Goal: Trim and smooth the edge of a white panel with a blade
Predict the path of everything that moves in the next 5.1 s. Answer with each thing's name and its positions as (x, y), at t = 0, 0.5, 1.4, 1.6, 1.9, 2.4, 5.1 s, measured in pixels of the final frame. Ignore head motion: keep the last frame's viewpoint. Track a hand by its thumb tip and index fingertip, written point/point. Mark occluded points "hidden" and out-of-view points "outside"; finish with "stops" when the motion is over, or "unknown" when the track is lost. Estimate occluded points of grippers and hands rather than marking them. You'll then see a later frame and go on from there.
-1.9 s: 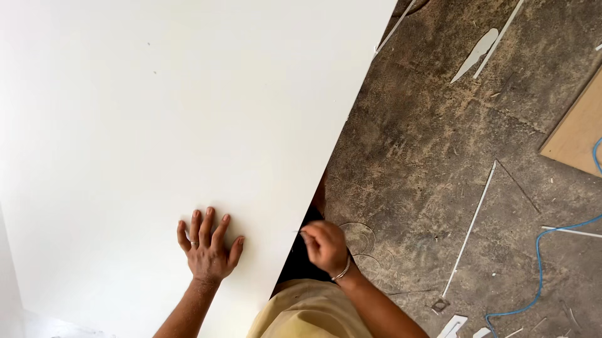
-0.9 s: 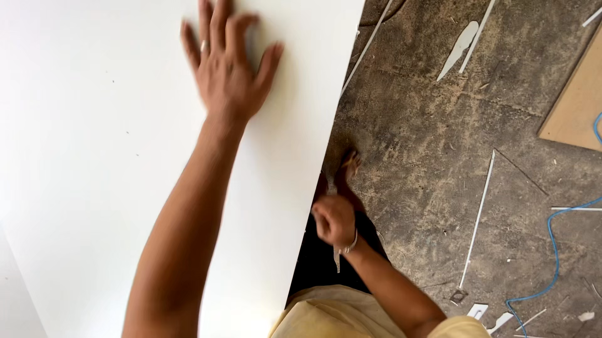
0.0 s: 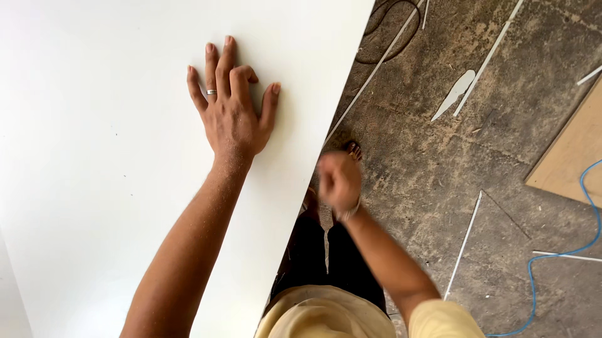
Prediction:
small metal blade: (321, 161) (343, 111) outside outside (338, 103) outside outside
right hand: (327, 165)/(323, 164) (345, 109)/(344, 119) outside outside (344, 102)/(341, 106) outside outside

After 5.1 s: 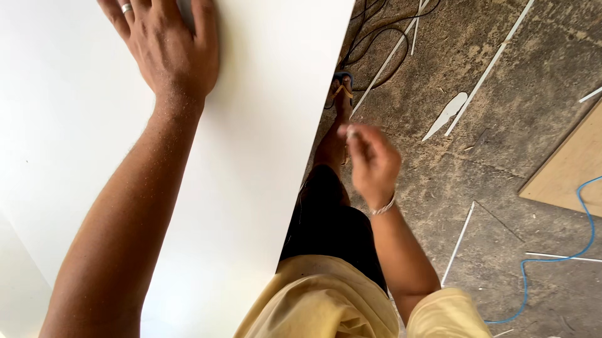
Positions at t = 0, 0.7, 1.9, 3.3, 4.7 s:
small metal blade: (349, 132) outside (350, 16) outside outside
right hand: (346, 142)/(347, 135) (360, 27)/(354, 25) (371, 13)/(353, 24) outside unknown

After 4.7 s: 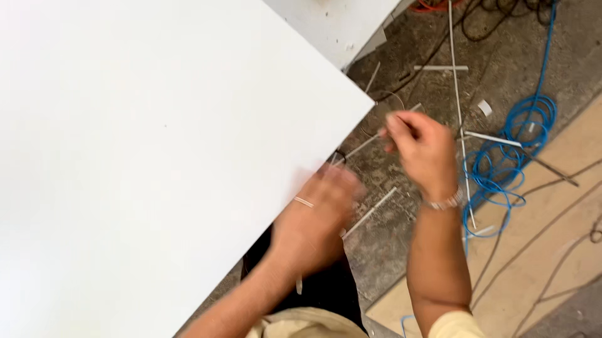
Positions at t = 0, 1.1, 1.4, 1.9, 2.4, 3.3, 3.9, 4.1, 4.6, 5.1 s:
small metal blade: (386, 122) (335, 147) (348, 138) (283, 209) (250, 245) (292, 215) (193, 327) (204, 298) outside outside
left hand: (355, 228)/(360, 197) (218, 292)/(233, 276) (217, 292)/(233, 275) (214, 295)/(232, 277) (203, 303)/(223, 287) outside/(189, 335) outside outside outside outside
right hand: (394, 120)/(388, 123) (353, 153)/(347, 140) (352, 146)/(349, 132) (297, 205)/(297, 196) (259, 243)/(256, 238) (296, 232)/(291, 223) (193, 336)/(198, 331) (215, 303)/(201, 309) outside outside

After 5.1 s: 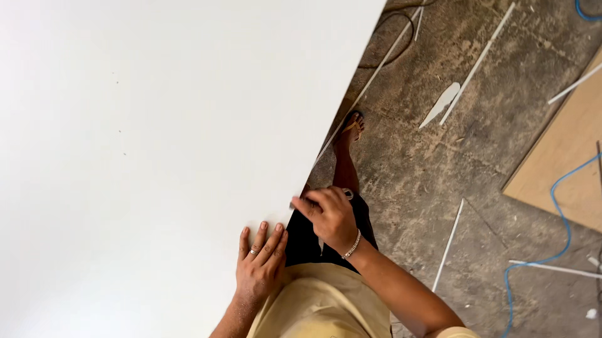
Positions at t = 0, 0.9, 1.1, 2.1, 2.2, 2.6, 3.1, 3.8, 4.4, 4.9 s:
small metal blade: (293, 204) (330, 145) (296, 191) outside outside outside outside outside outside outside
left hand: (279, 249)/(286, 234) (261, 294)/(265, 285) (258, 299)/(262, 289) outside outside outside outside outside outside outside
right hand: (299, 197)/(307, 188) (335, 153)/(326, 159) (295, 196)/(302, 192) outside outside outside outside outside outside outside

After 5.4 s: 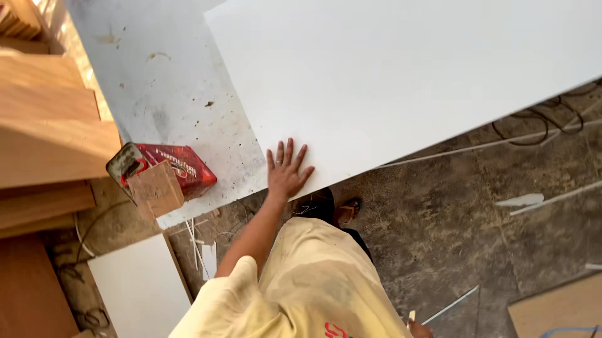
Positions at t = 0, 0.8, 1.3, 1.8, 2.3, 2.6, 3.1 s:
small metal blade: (412, 317) (436, 257) (445, 285) (549, 279) outside outside outside
left hand: (313, 166)/(302, 143) (365, 146)/(372, 116) (533, 115)/(546, 94) outside outside outside outside
right hand: (415, 306)/(398, 324) (432, 258)/(425, 260) (432, 284)/(434, 283) (547, 274)/(526, 275) outside outside outside

